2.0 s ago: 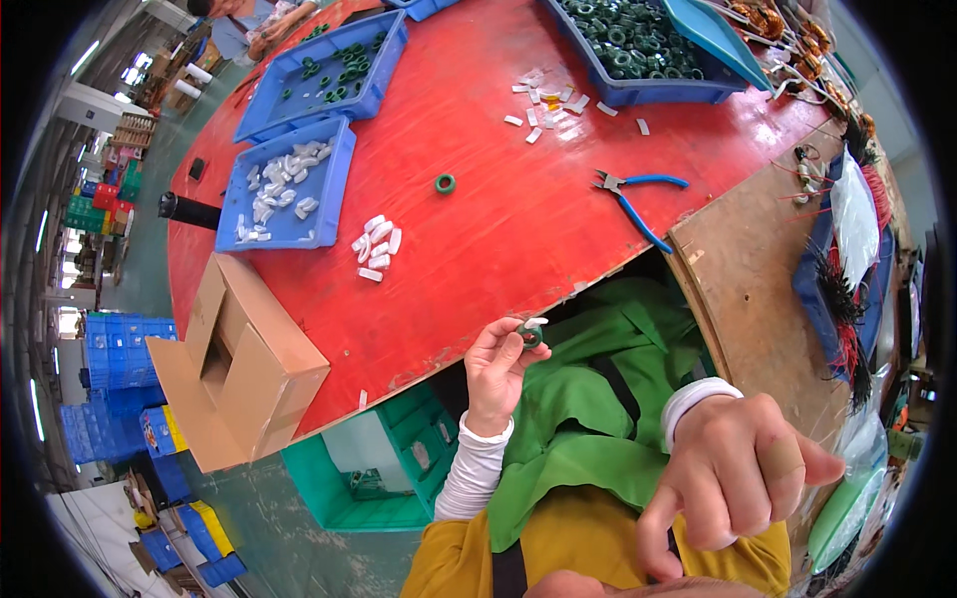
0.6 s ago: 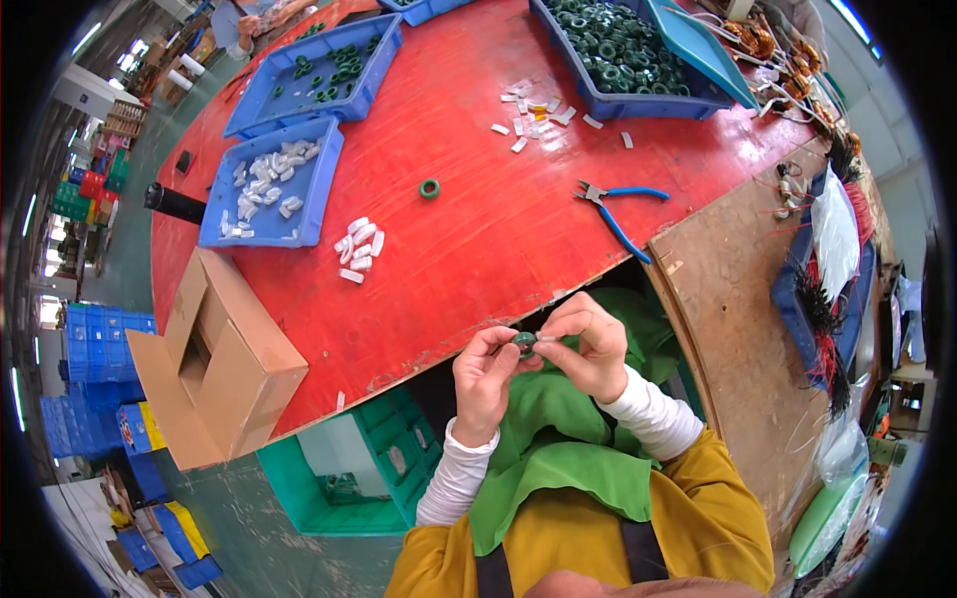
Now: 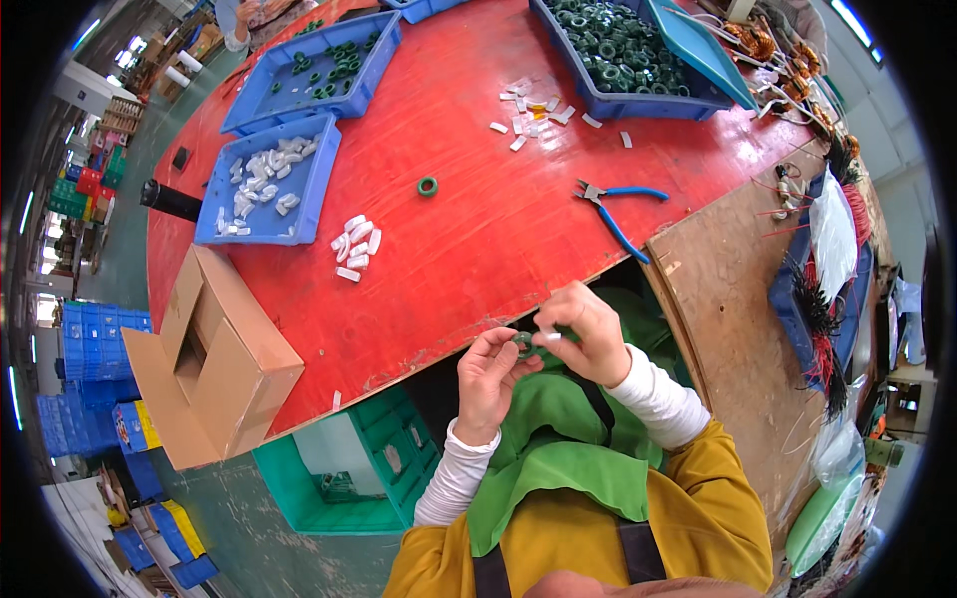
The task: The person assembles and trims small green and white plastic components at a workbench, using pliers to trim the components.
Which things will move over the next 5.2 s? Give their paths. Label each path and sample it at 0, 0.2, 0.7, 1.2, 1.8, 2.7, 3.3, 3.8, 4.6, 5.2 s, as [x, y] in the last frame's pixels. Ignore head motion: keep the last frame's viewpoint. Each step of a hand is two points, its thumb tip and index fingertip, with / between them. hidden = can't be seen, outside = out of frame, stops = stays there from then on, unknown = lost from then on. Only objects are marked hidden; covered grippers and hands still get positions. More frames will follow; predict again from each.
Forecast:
small green ring: [523, 342] [520, 330] [530, 346] [529, 342] [531, 347] [529, 361] [521, 351] [518, 341] [519, 330] [527, 327]
small white plastic piece: [549, 336] [530, 392] [554, 305] [551, 311] [554, 306] [520, 319] [518, 354] [517, 348] [520, 340] [525, 348]
left hand: [512, 344]/[517, 333] [507, 334]/[510, 321] [523, 348]/[526, 336] [519, 347]/[526, 334] [519, 348]/[527, 335] [524, 363]/[535, 349] [509, 351]/[522, 337] [505, 343]/[515, 325] [508, 334]/[515, 316] [512, 330]/[517, 321]
right hand: [540, 338]/[552, 321] [531, 386]/[537, 370] [548, 317]/[549, 306] [546, 319]/[541, 315] [549, 316]/[545, 315] [519, 326]/[523, 327] [527, 330]/[519, 330] [530, 342]/[523, 320] [535, 346]/[538, 330] [541, 355]/[539, 347]

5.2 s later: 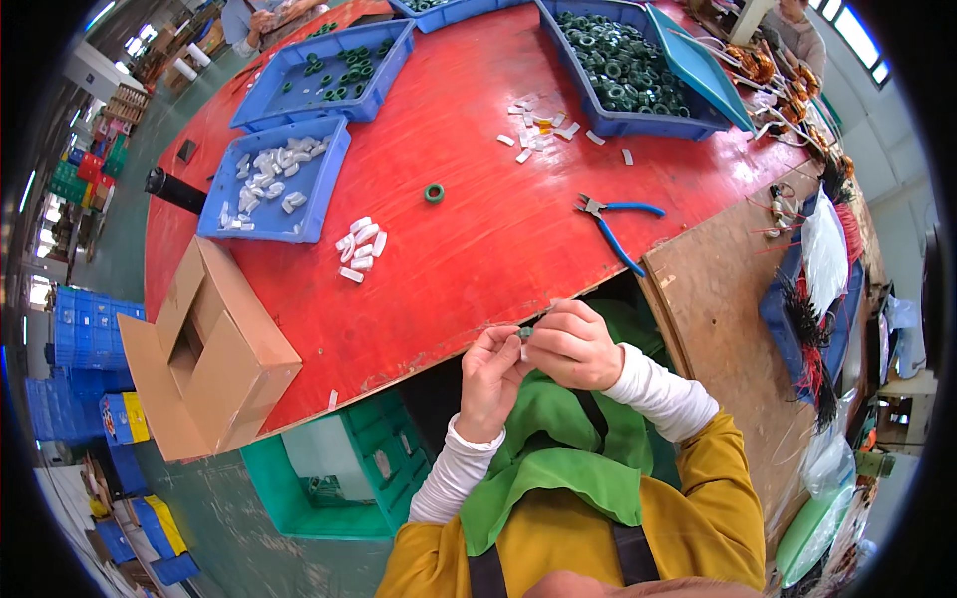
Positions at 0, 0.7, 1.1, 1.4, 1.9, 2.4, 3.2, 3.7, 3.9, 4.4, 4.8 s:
small green ring: [525, 333] [521, 330] [525, 351] [528, 357] [524, 350] [521, 349] [516, 343] [518, 339] [518, 337] [513, 324] [529, 339]
small white plastic piece: [523, 353] [548, 349] [537, 304] [529, 329] [526, 321] [522, 320] [515, 349] [516, 349] [520, 354] [529, 365] [552, 323]
left hand: [510, 336]/[515, 327] [507, 336]/[510, 325] [514, 352]/[521, 338] [517, 360]/[525, 346] [519, 352]/[520, 337] [515, 352]/[521, 330] [506, 345]/[515, 331] [505, 343]/[514, 329] [506, 341]/[514, 328] [502, 328]/[505, 319] [515, 339]/[519, 328]
right hand: [538, 361]/[537, 352] [546, 346]/[549, 340] [539, 311]/[543, 306] [534, 336]/[539, 328] [530, 328]/[536, 321] [527, 324]/[532, 316] [526, 347]/[519, 328] [529, 349]/[535, 334] [532, 362]/[532, 348] [533, 361]/[542, 354] [546, 331]/[559, 320]

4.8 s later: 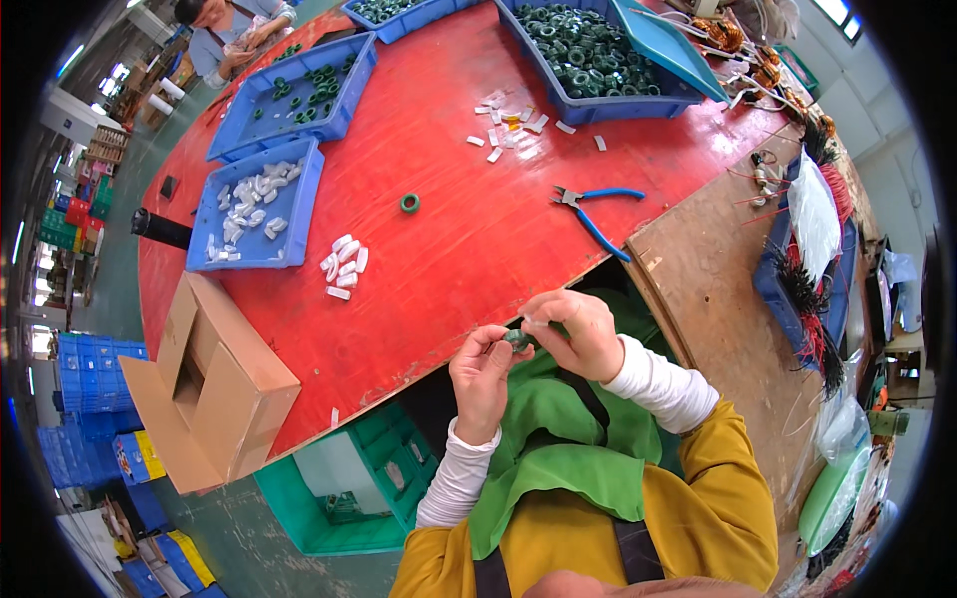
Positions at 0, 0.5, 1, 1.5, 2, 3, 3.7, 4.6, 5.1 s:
small green ring: [517, 339] [523, 357] [510, 348] [510, 340] [507, 334] [527, 358] [519, 349] [518, 334] [521, 339]
small white plastic piece: [535, 321] [523, 330] [511, 354] [511, 355] [515, 364] hidden [522, 363] [535, 346] [543, 335]
left hand: [503, 341]/[506, 330] [517, 361]/[521, 349] [500, 352]/[502, 341] [497, 347]/[505, 332] [494, 340]/[499, 330] [515, 360]/[521, 348] [503, 354]/[507, 345] [503, 339]/[506, 330] [514, 345]/[514, 333]
right hand: [531, 330]/[541, 318] [526, 336]/[534, 321] [526, 350]/[512, 331] [531, 344]/[527, 324] [532, 364]/[533, 359] [531, 337]/[537, 330] [533, 361]/[527, 342] [538, 362]/[546, 355] [539, 344]/[552, 331]

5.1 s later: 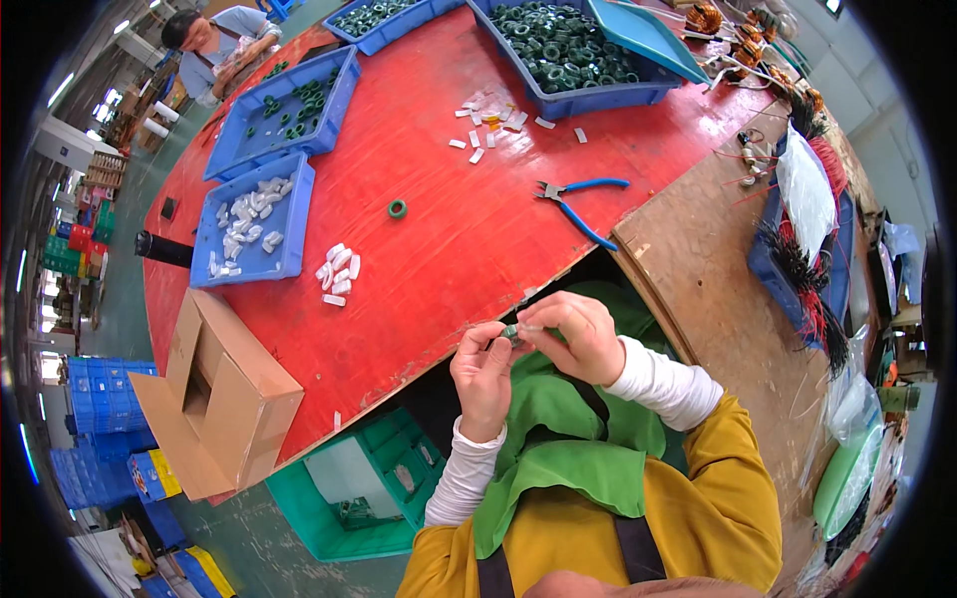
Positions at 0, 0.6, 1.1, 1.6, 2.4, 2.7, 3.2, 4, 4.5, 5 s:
small white plastic piece: [529, 327] [522, 325] [509, 350] [508, 352] [515, 352] [522, 316] [516, 330] [510, 356] [514, 336] [518, 314]
left hand: [505, 340]/[505, 327] [507, 353]/[510, 342] [495, 349]/[498, 338] [498, 345]/[504, 332] [490, 336]/[493, 326] [503, 343]/[505, 330] [510, 356]/[514, 345] [499, 346]/[506, 334] [488, 336]/[495, 326] [498, 342]/[508, 331]
right hand: [527, 337]/[537, 323] [523, 338]/[524, 327] [521, 346]/[511, 321] [523, 344]/[516, 327] [523, 354]/[528, 348] [525, 323]/[534, 315] [522, 334]/[529, 326] [530, 348]/[529, 332] [524, 355]/[529, 345] [520, 318]/[527, 309]

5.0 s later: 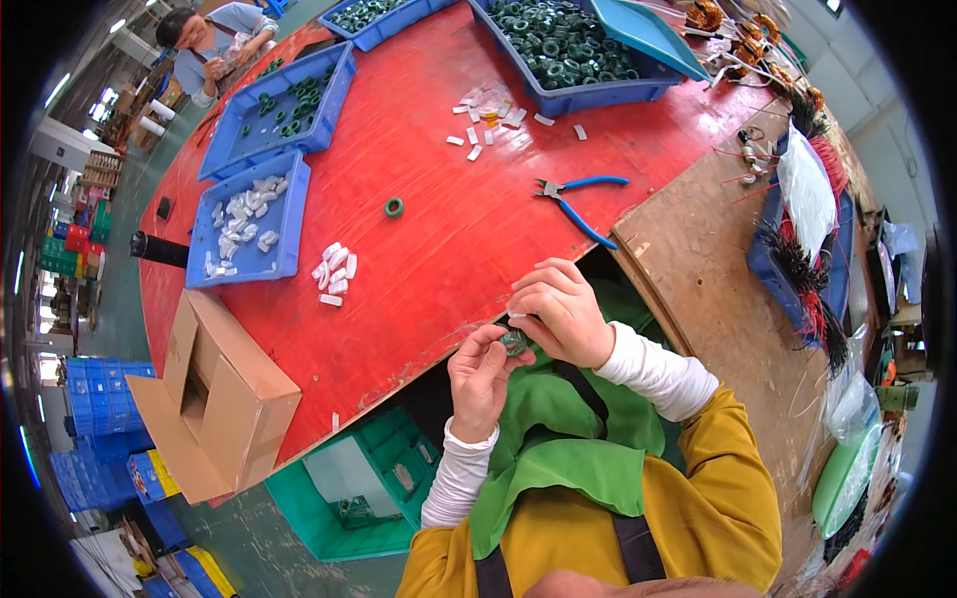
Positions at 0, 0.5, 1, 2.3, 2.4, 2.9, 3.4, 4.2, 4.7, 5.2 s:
small white plastic piece: [516, 314] [522, 367] [529, 323] [510, 352] [509, 351] [522, 354] [526, 317] [515, 357] [512, 350] [522, 335]
right hand: [518, 318]/[526, 310] [522, 363]/[531, 356] [530, 330]/[536, 318] [528, 336]/[524, 323] [529, 348]/[525, 333] [528, 359]/[532, 353] [527, 323]/[534, 316] [524, 347]/[521, 339] [520, 358]/[525, 347] [528, 340]/[539, 334]

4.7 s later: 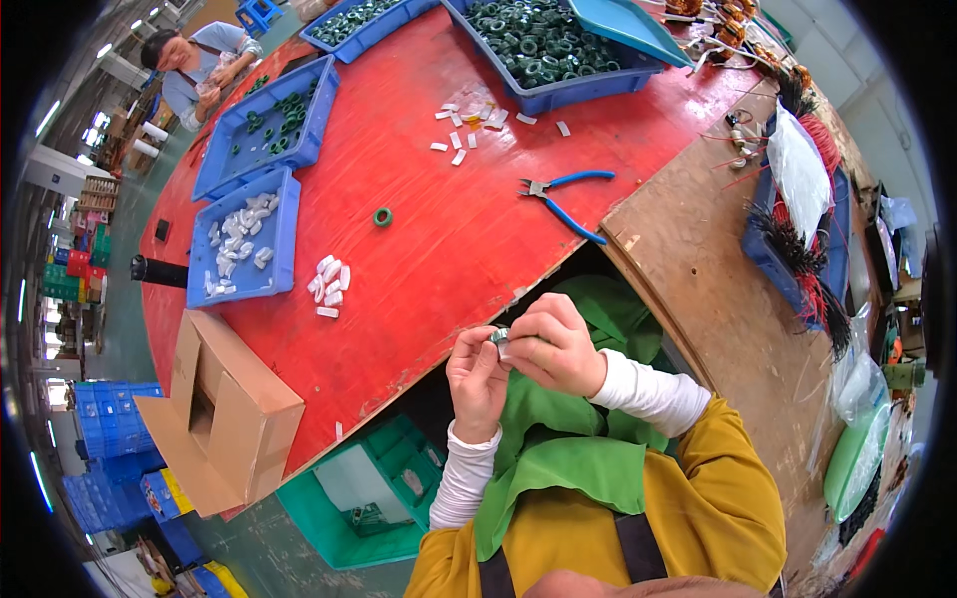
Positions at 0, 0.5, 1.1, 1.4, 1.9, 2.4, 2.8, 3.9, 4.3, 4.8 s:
small green ring: [501, 336] [497, 337] [502, 337] [493, 329] [483, 324] [451, 324] [434, 323] [409, 306] [406, 293] [411, 291]
small white plastic piece: [504, 351] [512, 337] [510, 317] [505, 317] [492, 340] [475, 319] [457, 318] [429, 307] [429, 288] [441, 285]
blue-handled cutting pliers: [559, 196] [559, 196] [559, 196] [559, 196] [559, 196] [559, 196] [559, 196] [543, 187] [482, 330] [471, 326]
left hand: [485, 345]/[489, 332] [485, 343]/[488, 331] [487, 337]/[492, 325] [477, 328]/[486, 324] [472, 331]/[491, 322] [457, 328]/[460, 329] [437, 327]/[447, 324] [409, 319]/[417, 308] [406, 304]/[410, 286] [411, 303]/[418, 292]
right hand: [513, 359]/[517, 348] [520, 341]/[529, 334] [512, 326]/[522, 319] [507, 326]/[517, 317] [495, 340]/[507, 334] [500, 326]/[492, 316] [481, 330]/[474, 313] [564, 217]/[559, 187] [504, 321]/[484, 338] [490, 324]/[470, 334]

